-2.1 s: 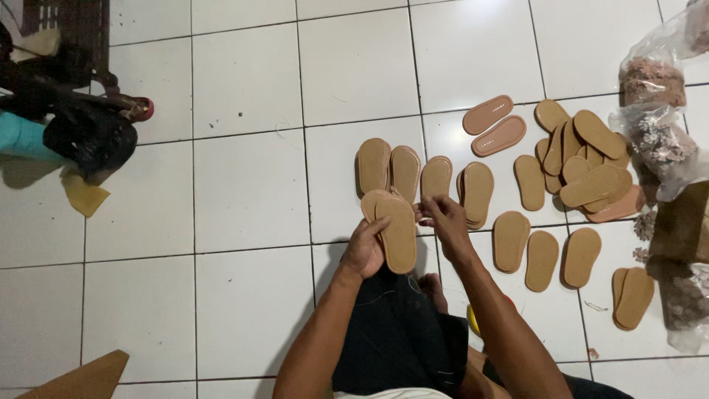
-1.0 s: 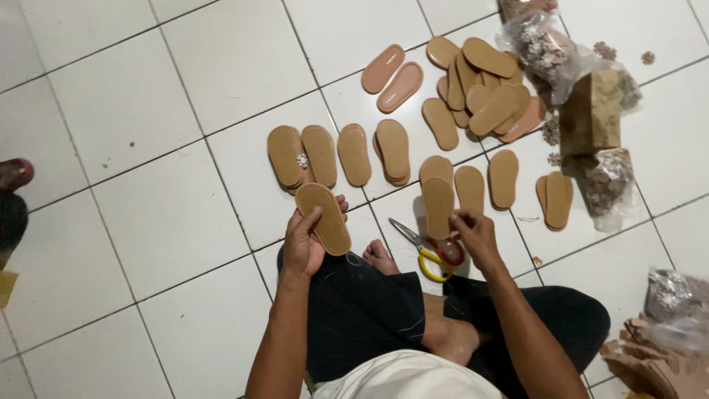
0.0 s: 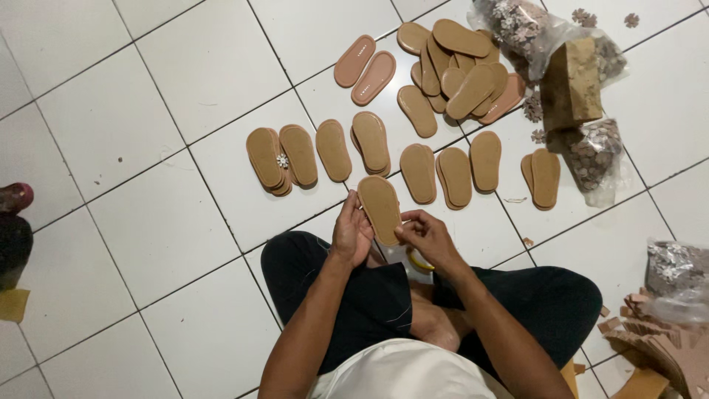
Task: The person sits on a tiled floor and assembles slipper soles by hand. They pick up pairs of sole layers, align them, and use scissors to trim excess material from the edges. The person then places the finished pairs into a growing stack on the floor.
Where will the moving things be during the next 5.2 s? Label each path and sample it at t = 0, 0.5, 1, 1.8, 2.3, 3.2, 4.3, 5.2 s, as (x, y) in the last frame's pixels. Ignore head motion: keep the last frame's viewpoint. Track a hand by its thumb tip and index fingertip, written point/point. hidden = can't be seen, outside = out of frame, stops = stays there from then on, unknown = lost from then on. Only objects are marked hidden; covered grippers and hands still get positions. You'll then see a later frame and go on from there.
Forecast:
tan slipper sole: (380, 211) (454, 178) (454, 178) (454, 178) (454, 178) (454, 178) hidden hidden
bunch of tan slipper soles: (463, 80) (463, 80) (463, 80) (454, 81) (484, 87) (384, 158) (261, 220) (266, 243)
tan slipper sole: (471, 91) (471, 91) (471, 91) (449, 97) (477, 116) (414, 186) (453, 176) (453, 176)
tan slipper sole: hidden hidden hidden hidden hidden (444, 176) (300, 228) (380, 214)
tan slipper sole: hidden hidden hidden hidden (516, 67) (407, 142) (270, 199) (290, 240)
pink and tan slipper sole: (505, 100) (505, 100) (505, 100) hidden hidden hidden hidden (326, 241)
tan slipper sole: hidden hidden hidden hidden hidden (352, 126) (215, 202) (228, 223)
left hand: (350, 192)/(377, 190) (354, 205)/(374, 205) (422, 123)/(414, 114) (438, 69)/(437, 64) (458, 87)/(448, 79) (390, 166)/(400, 154) (260, 225)/(273, 209) (266, 243)/(271, 223)
right hand: (404, 229)/(403, 221) (477, 174)/(491, 167) (485, 85)/(538, 87) (456, 76)/(463, 71) (491, 94)/(500, 75) (426, 227)/(425, 229) (335, 180)/(327, 185) (411, 225)/(409, 215)

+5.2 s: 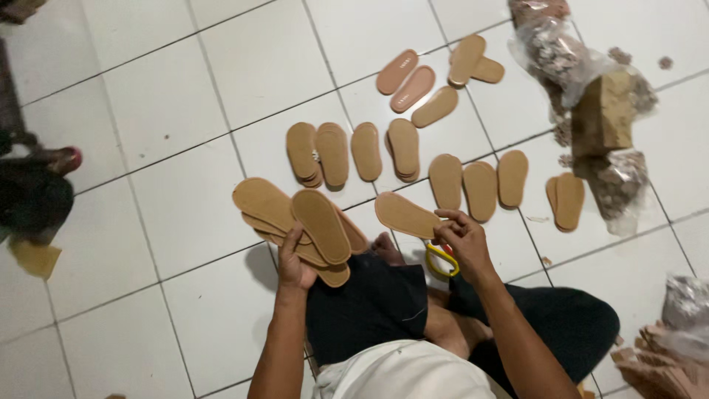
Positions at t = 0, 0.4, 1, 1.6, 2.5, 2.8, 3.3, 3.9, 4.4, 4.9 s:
bunch of tan slipper soles: (297, 227) (352, 221) (412, 212) (394, 213) (318, 221) (311, 222) (303, 224) (333, 207) (356, 211) (362, 217)
tan slipper sole: (407, 215) (489, 217) (514, 180) stops
tan slipper sole: (321, 226) (378, 227) (442, 217) (484, 221) (383, 159) (371, 149) (385, 138) (406, 147) stops
pink and tan slipper sole: (352, 234) (409, 244) (474, 239) (450, 232) (363, 235) (353, 233) (345, 228) (379, 215) (425, 235) (441, 200)
tan slipper sole: (266, 203) (333, 190) (396, 176) (395, 191) (312, 199) (303, 201) (293, 203) (328, 185) (357, 191) (367, 196)
left hand: (298, 226)/(304, 209) (354, 221)/(363, 210) (417, 210)/(419, 197) (409, 217)/(408, 205) (323, 226)/(329, 212) (315, 226)/(319, 212) (307, 226)/(311, 211) (339, 211)/(346, 198) (366, 215)/(368, 194) (368, 225)/(378, 210)
right hand: (437, 228)/(435, 219) (502, 241)/(505, 237) (495, 235)/(487, 231) (498, 246)/(495, 241) (395, 173)/(395, 173) (386, 161)/(386, 160) (395, 153)/(397, 152) (412, 188)/(403, 190) (425, 242)/(420, 236) (444, 216)/(449, 201)

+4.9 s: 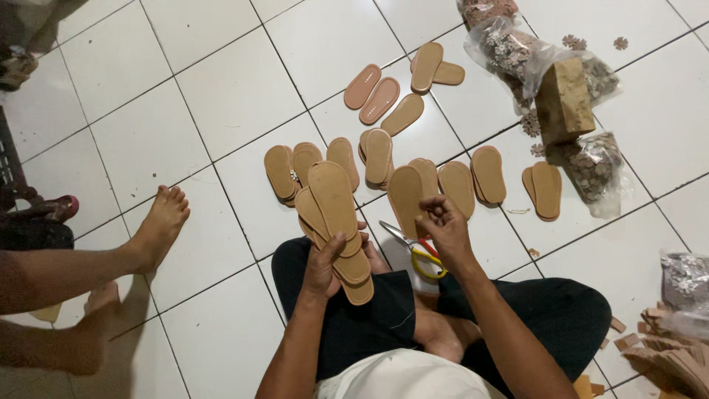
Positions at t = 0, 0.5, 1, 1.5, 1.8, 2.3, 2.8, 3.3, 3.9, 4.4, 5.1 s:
bunch of tan slipper soles: (335, 227) (325, 233) (344, 236) (347, 238) (349, 234) (382, 246) (396, 258) (416, 236) (372, 254) (372, 252) (387, 252)
pink and tan slipper sole: (407, 202) (407, 207) (472, 201) (418, 194) (417, 185) stops
tan slipper sole: (335, 206) (335, 210) (355, 214) (356, 214) (360, 209) (407, 216) (456, 193) (463, 190) (463, 190) (463, 190) hidden
tan slipper sole: hidden (301, 213) (321, 220) (324, 223) (329, 218) (374, 223) (401, 229) (440, 166) (422, 155) (449, 166) (462, 183)
tan slipper sole: hidden hidden hidden hidden hidden hidden hidden (418, 239) (374, 256) (376, 255) (391, 251)
left hand: (340, 235)/(350, 219) (316, 236)/(335, 226) (348, 245)/(354, 230) (348, 244)/(357, 232) (352, 239)/(358, 224) (387, 238)/(395, 231) (385, 238)/(410, 238) (423, 219)/(433, 208) (366, 231)/(381, 224) (367, 229)/(383, 222) (372, 225)/(396, 218)
right hand: (418, 217)/(422, 202) (418, 222)/(419, 212) (483, 216)/(484, 210) (434, 209)/(435, 205) (425, 195)/(434, 185) (419, 227)/(414, 230) (471, 203)/(474, 199) (447, 223)/(443, 222) (419, 155)/(443, 137) (462, 162)/(477, 146) (476, 209)/(485, 206)

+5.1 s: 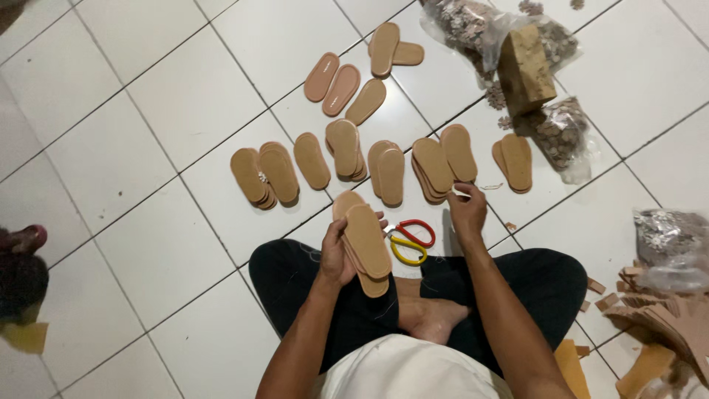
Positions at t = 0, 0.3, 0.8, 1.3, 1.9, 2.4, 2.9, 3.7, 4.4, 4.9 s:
scissors with red and yellow handles: (405, 238) (405, 238) (405, 238) (405, 238) (405, 238) (399, 229) (377, 270) (296, 309) (368, 264) (375, 251)
bunch of tan slipper soles: (362, 243) (361, 235) (344, 241) (353, 253) (376, 241) (298, 258) (252, 277) (241, 288) (267, 285) (286, 272)
tan slipper sole: (368, 241) (385, 231) (392, 215) (410, 206) (384, 230) (331, 243) (292, 269) (292, 269) (285, 261) (307, 239)
left hand: (343, 218)/(368, 208) (358, 214)/(367, 201) (353, 226)/(355, 206) (373, 246)/(370, 229) (378, 252)/(382, 231) (314, 245)/(310, 233) (265, 282)/(259, 262) (249, 291)/(243, 278) (284, 292)/(259, 277) (300, 257)/(292, 242)
right hand: (449, 188)/(458, 183) (412, 229)/(404, 228) (409, 242)/(409, 236) (420, 232)/(421, 227) (413, 239)/(407, 230) (416, 240)/(420, 233) (377, 267)/(379, 289) (315, 268)/(317, 315) (382, 260)/(400, 268) (388, 251)/(391, 240)

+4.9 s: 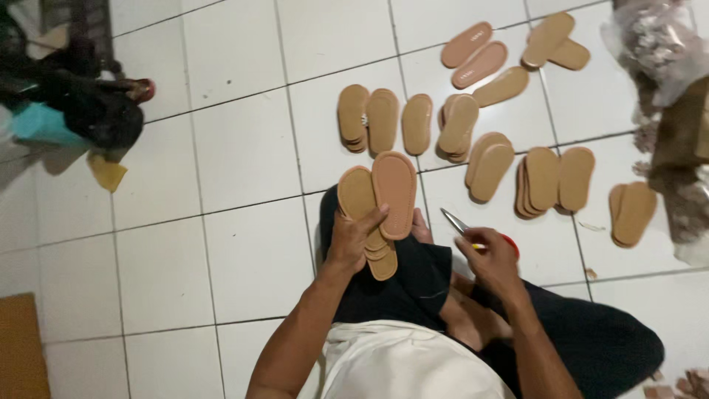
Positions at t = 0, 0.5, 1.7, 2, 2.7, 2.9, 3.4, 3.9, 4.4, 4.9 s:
scissors with red and yellow handles: (471, 235) (484, 251) stops
bunch of tan slipper soles: (364, 216) (388, 241) (416, 226) (411, 225) (430, 213) (447, 205) (465, 189) (472, 188) (481, 218) (652, 220)
tan slipper sole: (394, 195) (489, 209) (497, 165) (497, 165) hidden hidden hidden hidden hidden hidden
tan slipper sole: (357, 194) (391, 227) (436, 205) (444, 206) (491, 166) stops
left hand: (385, 208)/(381, 191) (393, 213)/(411, 215) (418, 200)/(430, 193) (409, 189)/(429, 190) (415, 167)/(446, 172) (431, 173)/(454, 176) (442, 199)/(451, 187) (438, 200)/(448, 189) (468, 222)/(476, 212) (457, 222)/(460, 217)
right hand: (458, 244)/(464, 235) (488, 231)/(488, 227) (461, 221)/(453, 219) (461, 227)/(457, 222) (474, 220)/(469, 217) (459, 225)/(458, 221) (487, 219)/(487, 212) (502, 220)/(501, 213) (490, 245)/(489, 238) (667, 232)/(672, 231)

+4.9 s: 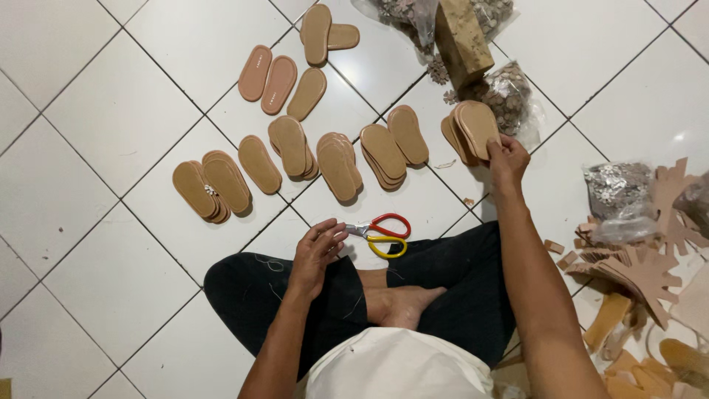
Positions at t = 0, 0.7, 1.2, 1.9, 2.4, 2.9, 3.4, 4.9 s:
pink slipper sole with logo: (255, 72) (255, 72) (254, 53) (298, 64) (316, 60) (295, 91) (274, 187) (208, 230)
pink slipper sole with logo: (278, 84) (278, 84) (278, 84) (315, 69) (322, 58) (308, 101) (291, 187) (248, 240)
tan slipper sole: (316, 33) (316, 33) (316, 33) (356, 47) (346, 38) (324, 68) (310, 163) (271, 158)
tan slipper sole: (341, 37) (341, 37) (341, 37) (354, 87) (334, 81) (329, 120) (317, 225) (250, 223)
left hand: (330, 231)/(335, 221) (291, 162)/(288, 155) (312, 98)/(255, 56) (314, 91)/(290, 70) (322, 59)/(324, 56) (326, 105)/(328, 83) (315, 211)/(314, 178) (235, 237)/(236, 217)
right hand: (488, 135)/(493, 130) (421, 168)/(426, 161) (338, 65)/(364, 34) (354, 62)/(361, 71) (341, 52)/(340, 52) (334, 88)/(338, 82) (325, 195)/(331, 187) (277, 221)/(275, 220)

